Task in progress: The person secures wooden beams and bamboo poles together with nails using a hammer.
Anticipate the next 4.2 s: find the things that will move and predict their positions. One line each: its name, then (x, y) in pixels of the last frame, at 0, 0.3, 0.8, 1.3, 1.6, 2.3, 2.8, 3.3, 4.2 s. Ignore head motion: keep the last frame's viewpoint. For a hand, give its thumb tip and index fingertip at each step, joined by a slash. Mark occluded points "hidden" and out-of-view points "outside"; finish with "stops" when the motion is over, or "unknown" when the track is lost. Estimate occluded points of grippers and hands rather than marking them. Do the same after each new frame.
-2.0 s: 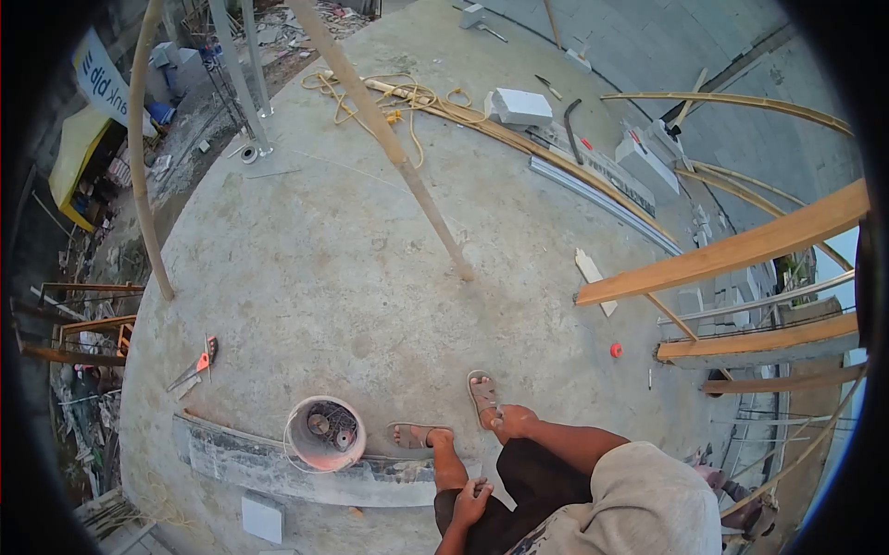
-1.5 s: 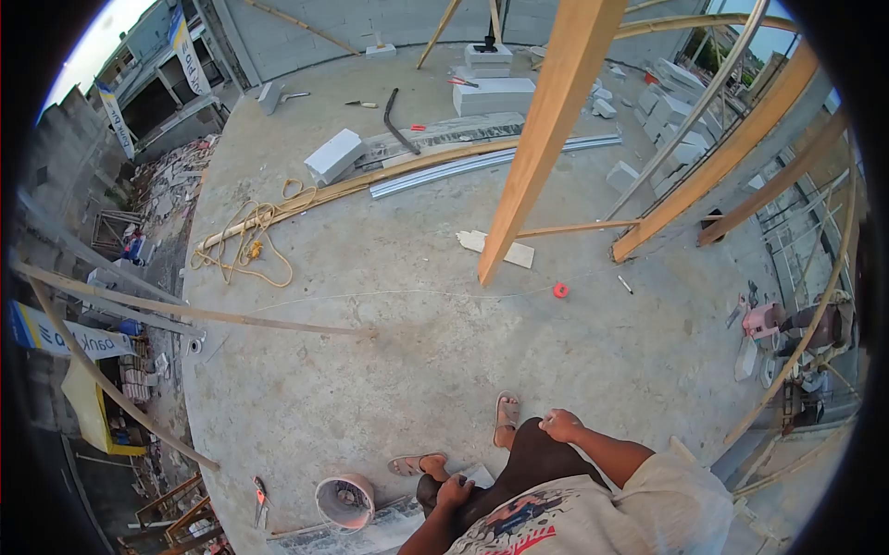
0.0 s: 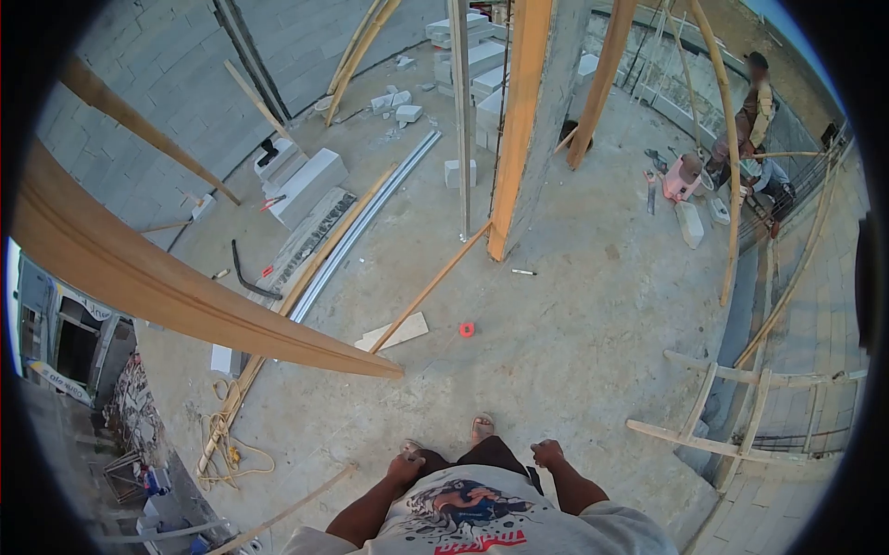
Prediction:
left hand: (424, 460)/(415, 459) (450, 454)/(443, 453) (418, 458)/(417, 455) (343, 479)/(359, 471) (330, 483)/(344, 483) (273, 457)/(285, 449) (237, 420)/(245, 426) (195, 362)/(201, 367) (140, 242)/(143, 247)
right hand: (531, 447)/(533, 454) (531, 422)/(535, 425) (479, 398)/(485, 399) (385, 428)/(391, 428) (385, 433)/(393, 435) (286, 386)/(292, 385) (293, 356)/(301, 357) (247, 282)/(252, 283) (186, 212)/(190, 217)

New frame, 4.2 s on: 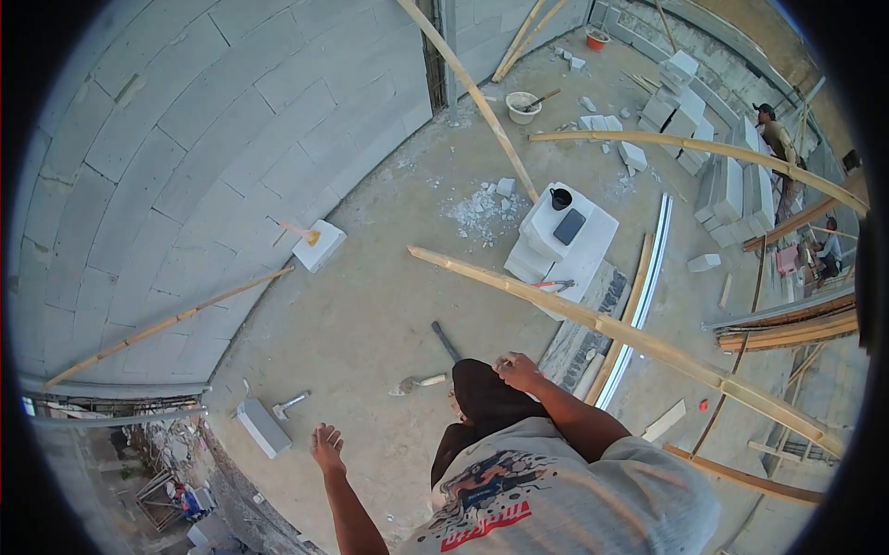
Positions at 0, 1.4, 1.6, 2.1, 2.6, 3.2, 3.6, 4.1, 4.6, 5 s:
thin wooden slat: (469, 86) (469, 86) (469, 86) (469, 86) (469, 86) (422, 40) (400, 2) (347, 38) (374, 58) (417, 57)
left hand: (322, 427)/(327, 426) (413, 96)/(412, 102) (433, 80)/(432, 88) (431, 98)/(430, 106) (467, 87)/(455, 97) (439, 40)/(438, 46) outside/(380, 3) (361, 34)/(339, 45) (354, 45)/(327, 62) (383, 39)/(366, 57)
right hand: (495, 368)/(499, 372) (477, 82)/(481, 91) (499, 76)/(501, 84) (499, 59)/(502, 66) (528, 72)/(529, 78) (573, 87)/(575, 92) (526, 76)/(530, 81) (526, 79)/(530, 85) (538, 95)/(542, 103) (569, 122)/(570, 129)

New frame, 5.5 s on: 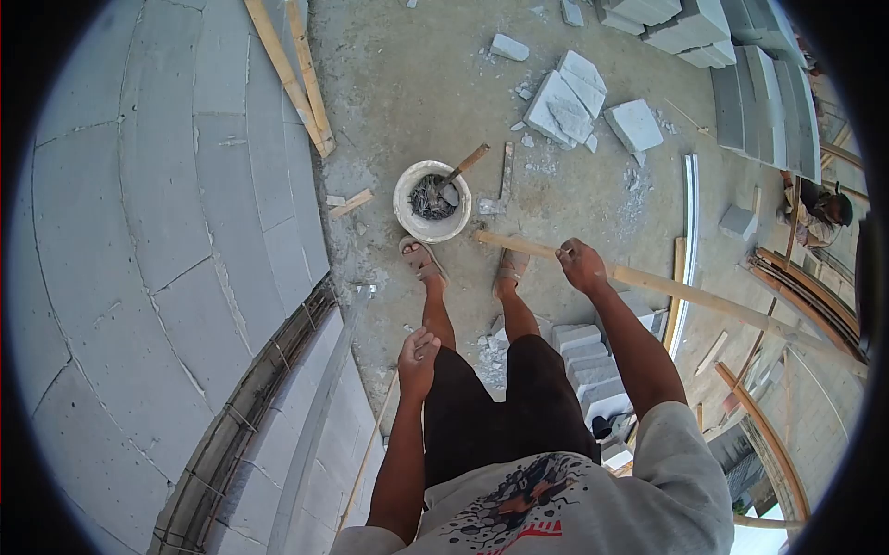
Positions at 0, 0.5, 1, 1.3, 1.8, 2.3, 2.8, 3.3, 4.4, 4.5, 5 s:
claw hammer: (461, 168) (460, 183) (485, 218) (505, 277) (474, 309) (481, 293) (480, 295) (481, 295) (558, 425) (533, 455) (457, 487)
left hand: (435, 342)/(423, 330) (433, 222)/(426, 219) (415, 199)/(413, 194) (425, 199)/(417, 201) (430, 199)/(420, 199) (429, 190)/(422, 186) (433, 211)/(429, 211) (431, 215)/(432, 213) (470, 371)/(463, 366) (438, 376)/(431, 372) (477, 434)/(471, 425)
right hand: (559, 253)/(565, 252) (468, 180)/(470, 178) (487, 247)/(494, 249) (489, 287)/(491, 296) (468, 317)/(469, 325) (474, 300)/(474, 308) (473, 301)/(474, 309) (473, 302)/(475, 309) (538, 441)/(537, 441) (522, 464)/(519, 466) (452, 493)/(445, 495)

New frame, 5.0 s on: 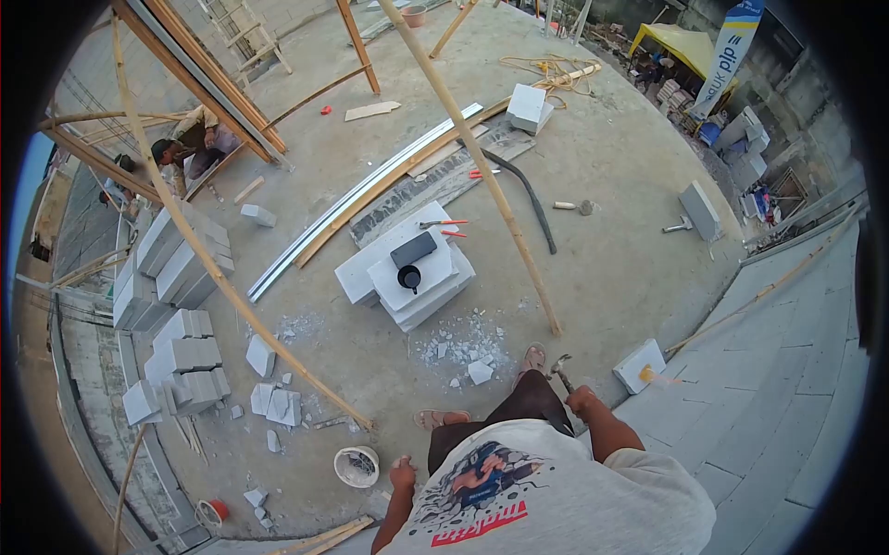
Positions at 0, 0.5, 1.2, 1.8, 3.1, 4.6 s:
claw hammer: (568, 384) (635, 384) (564, 403) (537, 381) (567, 344) (577, 351)
left hand: (407, 457)/(411, 457) (554, 366)/(544, 366) (556, 323)/(551, 325) (565, 322)/(564, 322) stops
right hand: (565, 400)/(570, 406) (622, 399)/(626, 408) (558, 406)/(557, 413) (531, 382)/(529, 386) (564, 352)/(563, 353) (569, 356)/(566, 358)

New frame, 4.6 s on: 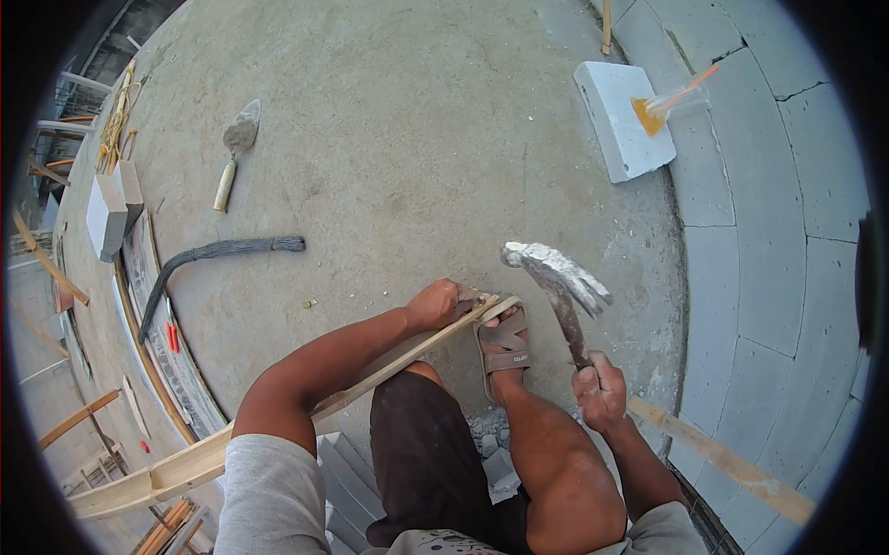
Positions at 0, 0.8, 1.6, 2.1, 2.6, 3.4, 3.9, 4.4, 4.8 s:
claw hammer: (569, 322) (538, 327) (600, 303) (577, 346) hidden hidden hidden (578, 336) (541, 321)
long wooden brace beam: (322, 408) (322, 408) (322, 408) (157, 484) (88, 461) (101, 475) (108, 456) (159, 450) (244, 423)
left hand: (473, 306)/(474, 304) (467, 299)/(477, 295) (464, 303)/(474, 297) (498, 353)/(492, 324) (417, 329)/(407, 320) (397, 352)/(373, 349) (414, 327)/(383, 336) (415, 335)/(387, 339) (408, 338)/(374, 336)
right hand: (577, 373)/(571, 366) (560, 362)/(567, 365) (602, 355)/(587, 358) (567, 335)/(564, 347) (282, 247)/(300, 257) (310, 232)/(326, 247) (319, 239)/(335, 255) (503, 289)/(507, 309) (556, 360)/(561, 367)

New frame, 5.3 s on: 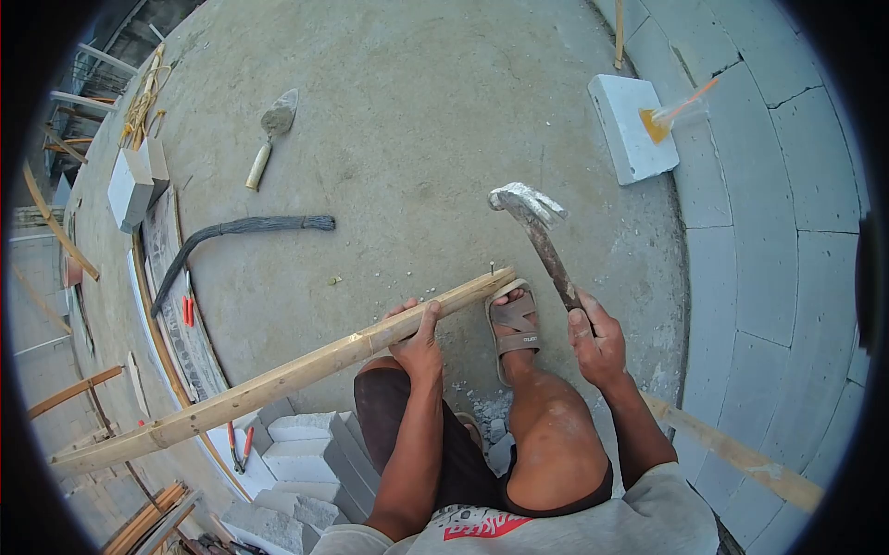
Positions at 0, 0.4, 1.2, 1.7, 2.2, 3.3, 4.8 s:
claw hammer: (553, 264) (537, 273) (610, 230) (556, 242) (538, 281) (561, 266) (548, 269)
long wooden brace beam: (271, 384) (269, 386) (277, 383) (277, 384) (283, 386) (297, 391) (297, 391)
right hand: (574, 313)/(569, 290) (561, 310)/(563, 295) (604, 298)/(593, 278) (575, 294)/(569, 275) (554, 317)/(552, 305) (566, 308)/(558, 310) (553, 315)/(553, 314)

